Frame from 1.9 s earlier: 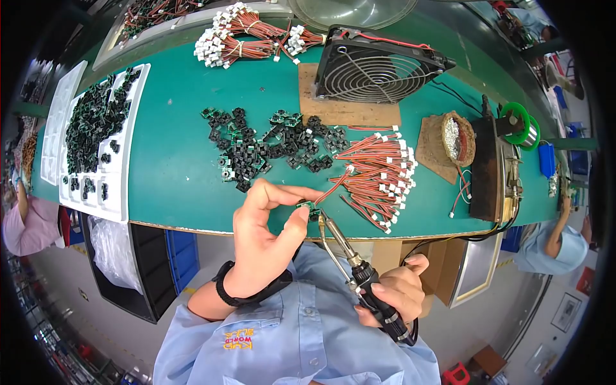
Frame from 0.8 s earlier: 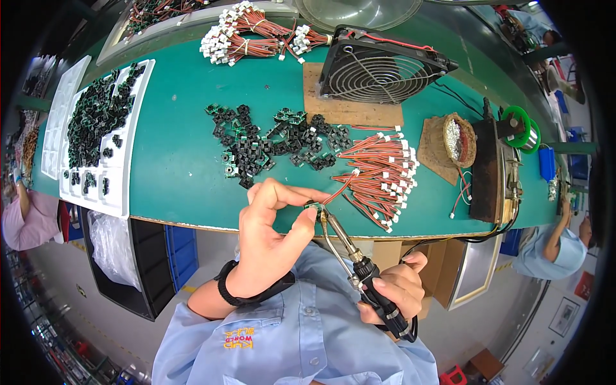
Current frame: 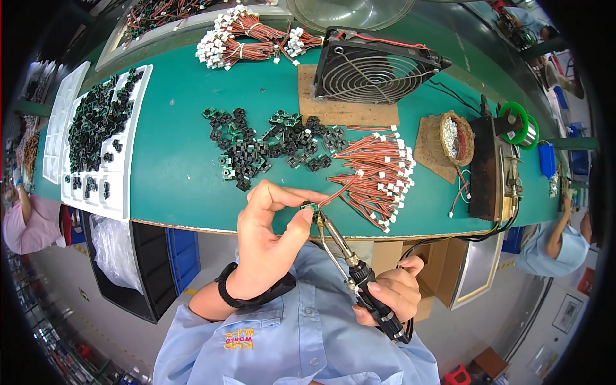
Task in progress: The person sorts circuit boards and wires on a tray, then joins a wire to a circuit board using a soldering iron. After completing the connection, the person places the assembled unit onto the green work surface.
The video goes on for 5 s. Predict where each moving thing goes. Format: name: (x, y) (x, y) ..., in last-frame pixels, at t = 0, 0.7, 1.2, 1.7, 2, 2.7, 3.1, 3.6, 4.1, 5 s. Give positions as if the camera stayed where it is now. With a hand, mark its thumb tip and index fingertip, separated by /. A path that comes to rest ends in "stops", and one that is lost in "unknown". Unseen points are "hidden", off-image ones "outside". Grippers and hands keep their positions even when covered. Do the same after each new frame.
black soldering iron: (362, 276) (456, 220) (373, 199) (412, 181) (409, 181) (368, 187) (378, 181) (382, 193) (358, 212) (341, 235)
small green circuit board with red wire: (310, 209) (303, 218) (259, 209) (281, 224) (306, 229) (302, 217) hidden hidden hidden hidden
red wire with white connector: hidden hidden hidden (372, 186) (377, 194) (331, 204) (333, 198) (331, 222) (328, 244) (316, 270)
left hand: (308, 211)/(296, 204) (295, 213)/(287, 207) (249, 210)/(240, 208) (271, 216)/(276, 208) (302, 219)/(309, 218) (312, 199)/(311, 204) (306, 194)/(306, 197) (304, 222)/(302, 218) (321, 250)/(318, 244) (308, 266)/(309, 260)
right hand: (350, 302)/(367, 287) (437, 222)/(454, 210) (358, 223)/(358, 212) (372, 192)/(395, 195) (373, 190)/(400, 196) (356, 208)/(354, 207) (356, 199)/(363, 191) (355, 205)/(370, 202) (337, 238)/(348, 231) (326, 271)/(336, 262)

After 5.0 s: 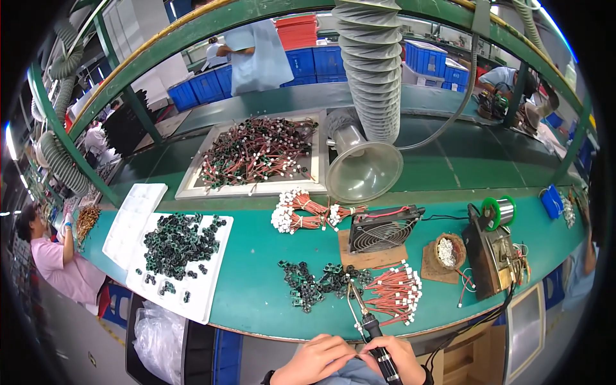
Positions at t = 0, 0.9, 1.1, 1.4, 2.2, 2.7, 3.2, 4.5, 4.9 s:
black soldering iron: (372, 329) (408, 305) (404, 303) (397, 302) (385, 308) stops
small green circuit board with red wire: hidden (350, 324) (351, 322) (350, 325) (348, 331) (347, 333) (346, 334) (349, 336) (349, 338)
red wire with white connector: (357, 355) (379, 326) (376, 327) (369, 331) (364, 339) (365, 340) stops
left hand: (352, 355)/(353, 351) (351, 329)/(351, 315) (350, 327)/(350, 314) (346, 325)/(351, 317) (335, 330)/(357, 317) (334, 332)/(356, 317) (337, 335)/(355, 319) (338, 337)/(357, 321) (340, 339)/(354, 329)
right hand: (365, 354)/(370, 345) (382, 327)/(403, 314) (378, 329)/(397, 316) (372, 331)/(390, 320) (359, 341)/(377, 330) (357, 342)/(375, 331) (354, 345)/(375, 332) (355, 347)/(375, 333) (361, 348)/(379, 333)

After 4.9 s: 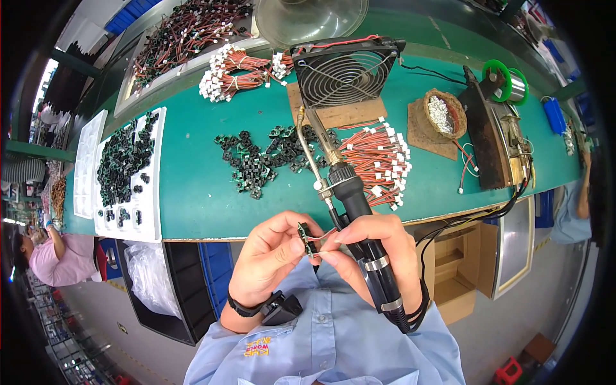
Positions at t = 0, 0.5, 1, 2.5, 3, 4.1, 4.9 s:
black soldering iron: (350, 195) (365, 194) hidden (370, 267) hidden (432, 257) (444, 184)
small green circuit board with red wire: (306, 240) (305, 242) (306, 230) (280, 199) (284, 202) (274, 212) (164, 187)
red wire with white connector: (328, 251) (329, 247) hidden (318, 188) (321, 189) (327, 204) (201, 174)
left hand: (292, 241)/(313, 223) (303, 243)/(306, 237) (306, 232)/(307, 232) (294, 207)/(290, 207) (297, 212)/(291, 209) (288, 214)/(288, 214) (184, 186)/(184, 180)
right hand: (324, 256)/(348, 233) (337, 250)/(356, 227) unknown

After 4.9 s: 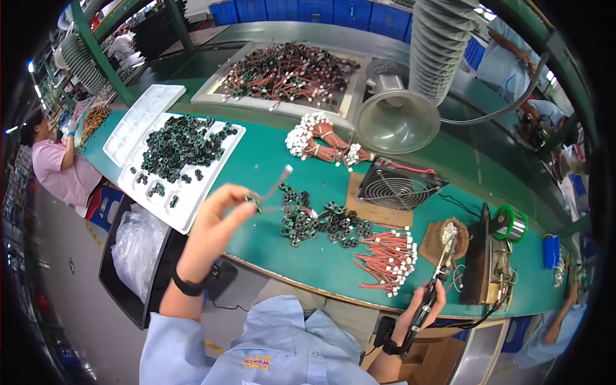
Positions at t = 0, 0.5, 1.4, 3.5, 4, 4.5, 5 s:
black soldering iron: (433, 287) (432, 283) (388, 283) (409, 276) (391, 274) stops
small green circuit board with red wire: (253, 202) (260, 125) (260, 158) stops
small green circuit board: hidden hidden (288, 221) (349, 293) (346, 303) stops
red wire with white connector: (284, 209) (282, 127) (274, 145) stops
red wire with white connector: hidden hidden (367, 283) (375, 303) (366, 310) stops
left hand: (253, 206)/(254, 201) (255, 131)/(252, 128) (286, 231)/(288, 213) (346, 293)/(354, 284) (342, 300)/(356, 294) (343, 296)/(360, 292) (346, 296)/(362, 291)
right hand: (420, 290)/(438, 281) (418, 288)/(434, 276) (375, 303)/(375, 292) (374, 307)/(404, 292) (355, 312)/(383, 297) (355, 309)/(380, 296) (356, 311)/(377, 296)

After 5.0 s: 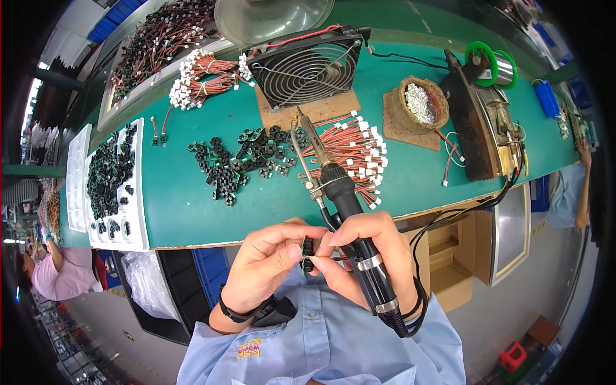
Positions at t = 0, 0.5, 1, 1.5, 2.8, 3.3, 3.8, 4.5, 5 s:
black soldering iron: (343, 195) (341, 195) (338, 196) (346, 197) (418, 203) (363, 273) stops
small green circuit board: (307, 255) (307, 256) (308, 255) (311, 257) (304, 237) (290, 213) stops
red wire with white connector: (336, 258) (336, 258) (337, 258) (339, 254) (344, 221) (318, 191) stops
left hand: (295, 250)/(320, 231) (297, 252)/(318, 230) (299, 254)/(318, 232) (302, 257)/(310, 243) (303, 239)/(296, 229) (289, 215)/(278, 213) unknown
right hand: (319, 262)/(334, 236) (320, 261)/(333, 233) (317, 262)/(336, 233) (326, 256)/(339, 231) (360, 258)/(391, 217) (356, 298)/(365, 281) (355, 298)/(362, 281) (354, 300)/(364, 280) (355, 303)/(366, 279)

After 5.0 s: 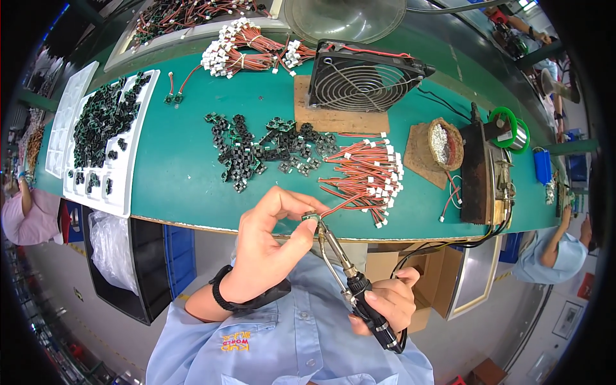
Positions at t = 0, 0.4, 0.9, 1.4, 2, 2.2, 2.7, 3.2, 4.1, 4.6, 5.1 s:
black soldering iron: (360, 289) (420, 256) (369, 209) (393, 198) (386, 218) (392, 217) (393, 214) (384, 211) (380, 210) stops
small green circuit board: (312, 220) (315, 217) (269, 200) (265, 207) (294, 222) (305, 227) (331, 241) stops
red wire with white connector: (345, 204) (347, 203) (299, 173) (293, 178) (320, 205) (330, 214) (354, 238) (345, 237) stops
red wire with white connector: hidden (349, 209) (349, 209) (367, 209) (349, 249) (351, 253) (350, 256) (353, 261) stops
left hand: (312, 222)/(305, 216) (310, 216)/(307, 209) (263, 200)/(260, 194) (263, 214)/(258, 199) (333, 257)/(338, 248) (332, 257)/(339, 249) (328, 240)/(336, 216) (314, 233)/(333, 224) stops
right hand: (347, 314)/(367, 292) (399, 270)/(425, 248) (366, 228)/(364, 218) (368, 216)/(368, 213) (351, 250)/(376, 241) (352, 255)/(384, 241) (351, 258)/(386, 238) (333, 264)/(375, 249) (331, 266)/(373, 250) (333, 265)/(374, 248) (336, 262)/(375, 244)

